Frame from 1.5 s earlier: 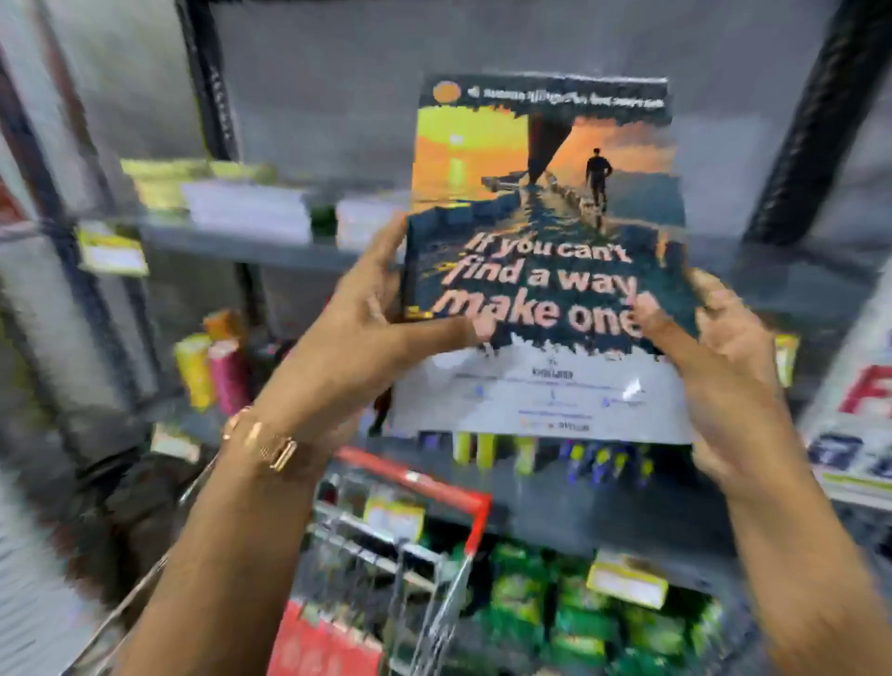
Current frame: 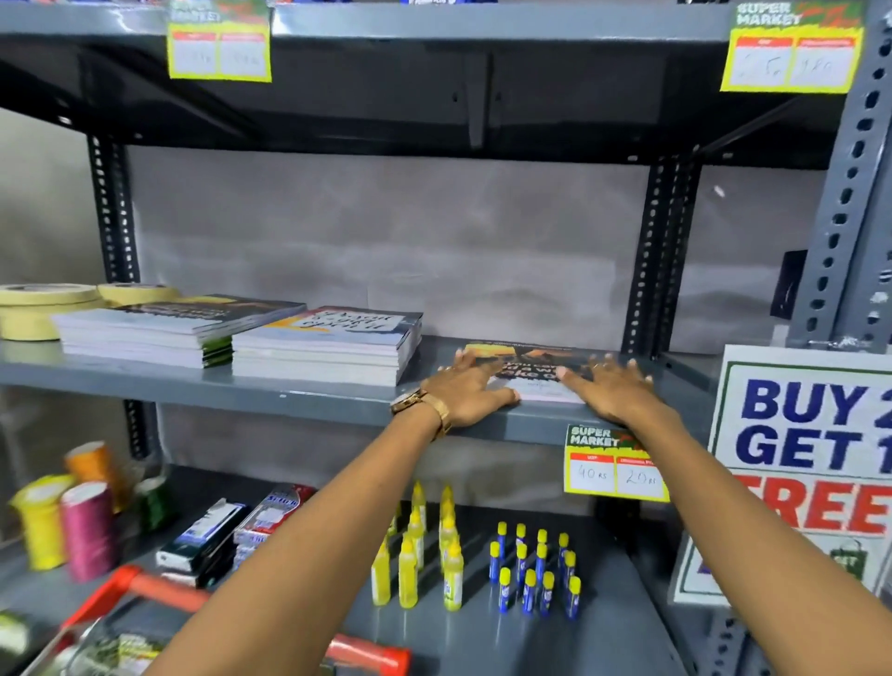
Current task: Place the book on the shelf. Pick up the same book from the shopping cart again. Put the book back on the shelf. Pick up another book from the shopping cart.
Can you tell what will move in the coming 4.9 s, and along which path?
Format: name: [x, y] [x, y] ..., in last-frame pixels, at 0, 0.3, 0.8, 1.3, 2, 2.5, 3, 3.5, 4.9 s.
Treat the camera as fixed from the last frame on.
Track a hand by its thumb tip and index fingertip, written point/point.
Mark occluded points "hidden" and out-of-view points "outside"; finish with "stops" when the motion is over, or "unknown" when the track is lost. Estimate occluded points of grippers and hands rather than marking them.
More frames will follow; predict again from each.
sunset cover book: [530, 372] [518, 397] hidden hidden hidden hidden hidden hidden hidden
sunset cover book: hidden hidden outside outside outside [456, 347] [542, 360] [536, 384] [536, 384]
left hand: [522, 392]/[506, 360] [415, 515]/[402, 448] outside outside outside [419, 359]/[387, 322] [507, 349]/[489, 348] [411, 418]/[408, 385] outside
right hand: [564, 367]/[596, 358] [413, 444]/[440, 396] outside outside outside [520, 357]/[540, 333] [571, 362]/[591, 365] [432, 407]/[434, 375] outside

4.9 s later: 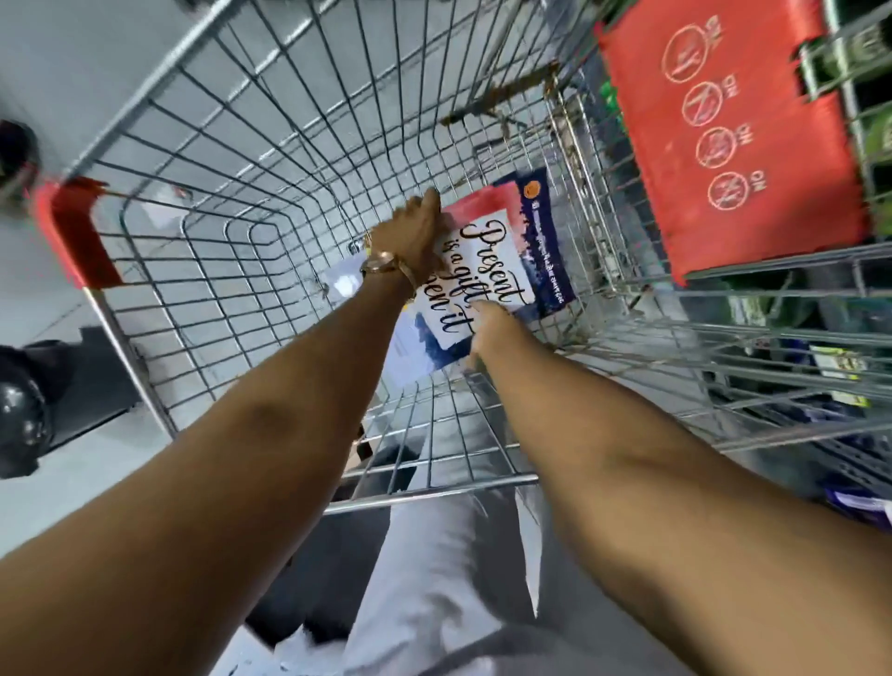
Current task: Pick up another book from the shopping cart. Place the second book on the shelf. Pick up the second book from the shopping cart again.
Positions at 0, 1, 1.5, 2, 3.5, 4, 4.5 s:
"Present is a gift" book: hidden hidden hidden hidden [450, 284] [482, 244] hidden

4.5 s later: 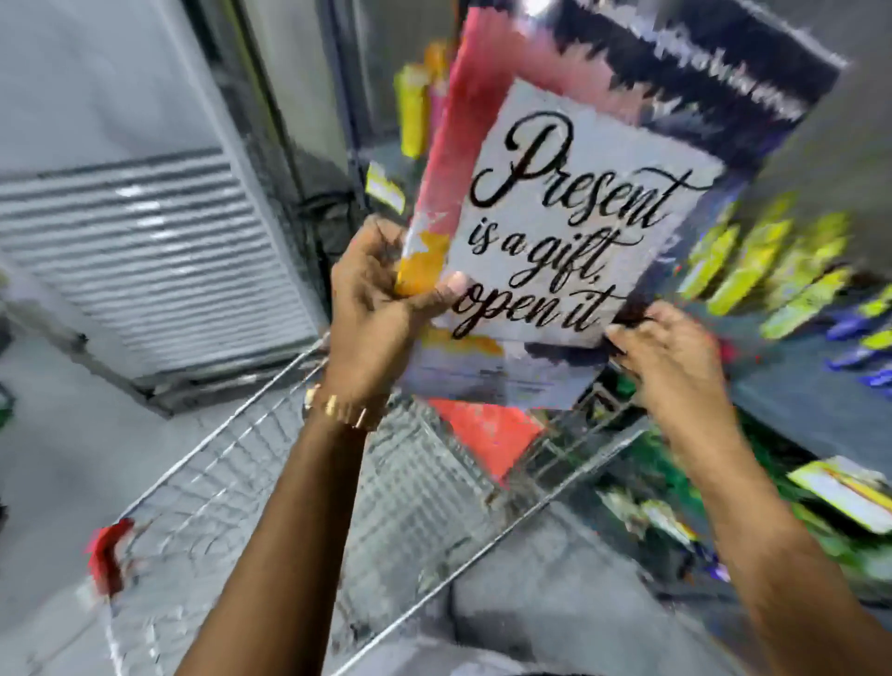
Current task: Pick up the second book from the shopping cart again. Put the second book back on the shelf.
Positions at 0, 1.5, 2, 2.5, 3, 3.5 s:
"Present is a gift" book: [571, 216] hidden hidden outside outside outside
left hand: [466, 288]/[418, 266] outside outside outside outside outside
right hand: [599, 326]/[607, 328] outside outside outside outside outside

